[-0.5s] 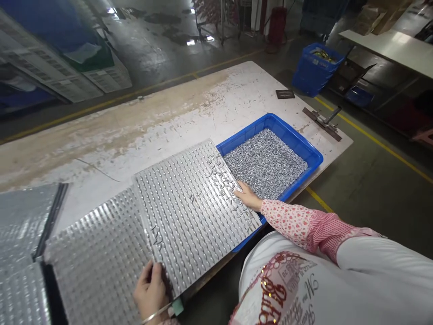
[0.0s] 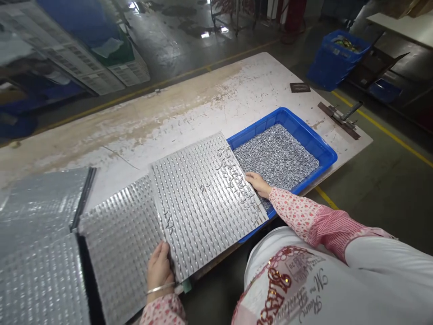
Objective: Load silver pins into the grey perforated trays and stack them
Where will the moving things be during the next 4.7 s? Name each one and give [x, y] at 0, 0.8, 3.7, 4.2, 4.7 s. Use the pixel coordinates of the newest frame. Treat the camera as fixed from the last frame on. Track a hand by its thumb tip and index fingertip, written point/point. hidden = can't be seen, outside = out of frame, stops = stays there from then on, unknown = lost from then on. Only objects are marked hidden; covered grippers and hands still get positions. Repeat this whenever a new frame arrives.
grey perforated tray with brown backing: [205, 202] [208, 203] [304, 100] [289, 103] [294, 146]
left hand: [169, 240]/[167, 242] [175, 239]/[174, 241] [317, 151]/[313, 134] unknown
right hand: [242, 179]/[241, 178] [247, 184]/[244, 171] [303, 60]/[295, 80] [324, 60]/[317, 76] [312, 119]/[302, 115]

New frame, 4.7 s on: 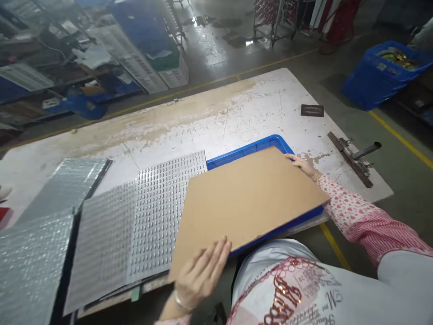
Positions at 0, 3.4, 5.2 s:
grey perforated tray with brown backing: [247, 203] [260, 184] [82, 291]
left hand: [218, 264]/[233, 247] [211, 214]/[209, 207] outside/[26, 320]
right hand: [293, 165]/[285, 156] [296, 160]/[297, 151] [169, 209]/[168, 210]

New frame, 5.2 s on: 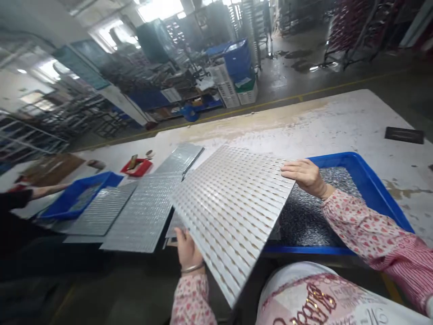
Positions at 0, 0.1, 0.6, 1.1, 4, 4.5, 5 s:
grey perforated tray with brown backing: [233, 206] [218, 200] [231, 191] [321, 180] hidden [186, 191] [188, 199]
grey perforated tray with brown backing: [253, 187] [253, 187] [253, 187] [253, 187] [236, 193] [240, 194] [240, 199]
left hand: [183, 227]/[200, 211] [170, 238]/[196, 220] [197, 208]/[196, 202] [270, 179]/[267, 178] unknown
right hand: [288, 175]/[280, 177] [272, 180]/[264, 183] [287, 193]/[285, 190] [392, 208]/[371, 199] [266, 204]/[270, 204] [269, 204]/[274, 202] [272, 206]/[276, 205]

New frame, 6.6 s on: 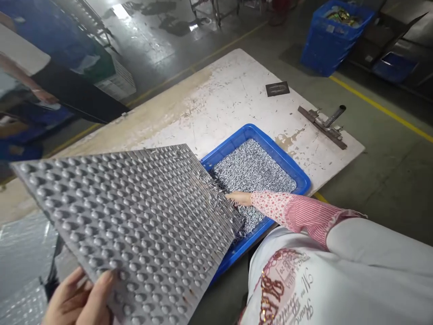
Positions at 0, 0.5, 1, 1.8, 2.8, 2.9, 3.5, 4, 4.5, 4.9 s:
grey perforated tray with brown backing: [149, 226] [193, 189] [218, 188] [225, 201] [224, 195] [223, 194] [220, 190] [222, 192] [208, 193] [221, 202]
right hand: [222, 197]/[226, 203] [245, 162]/[242, 167] [261, 139]/[250, 154] [251, 177]/[251, 173] [256, 168]/[256, 166] [257, 169]/[258, 168] unknown

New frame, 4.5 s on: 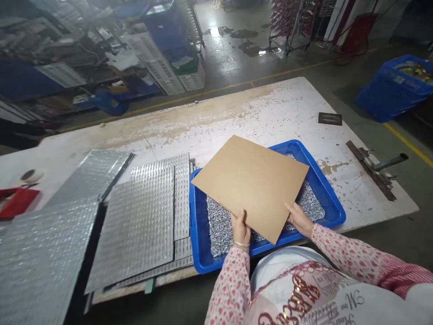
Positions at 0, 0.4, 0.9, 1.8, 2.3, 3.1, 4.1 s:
grey perforated tray with brown backing: [250, 183] [264, 194] [257, 192] outside [105, 248] [101, 242] [101, 242]
left hand: [241, 208]/[235, 201] [224, 218]/[221, 206] [225, 215]/[222, 205] outside [139, 247]/[142, 234] [152, 233]/[143, 228] [152, 233]/[143, 228]
right hand: [284, 203]/[280, 200] [340, 176]/[315, 175] [291, 197]/[292, 183] [252, 193]/[252, 192] [164, 200]/[164, 200] [162, 186]/[163, 184] [155, 181]/[158, 183]

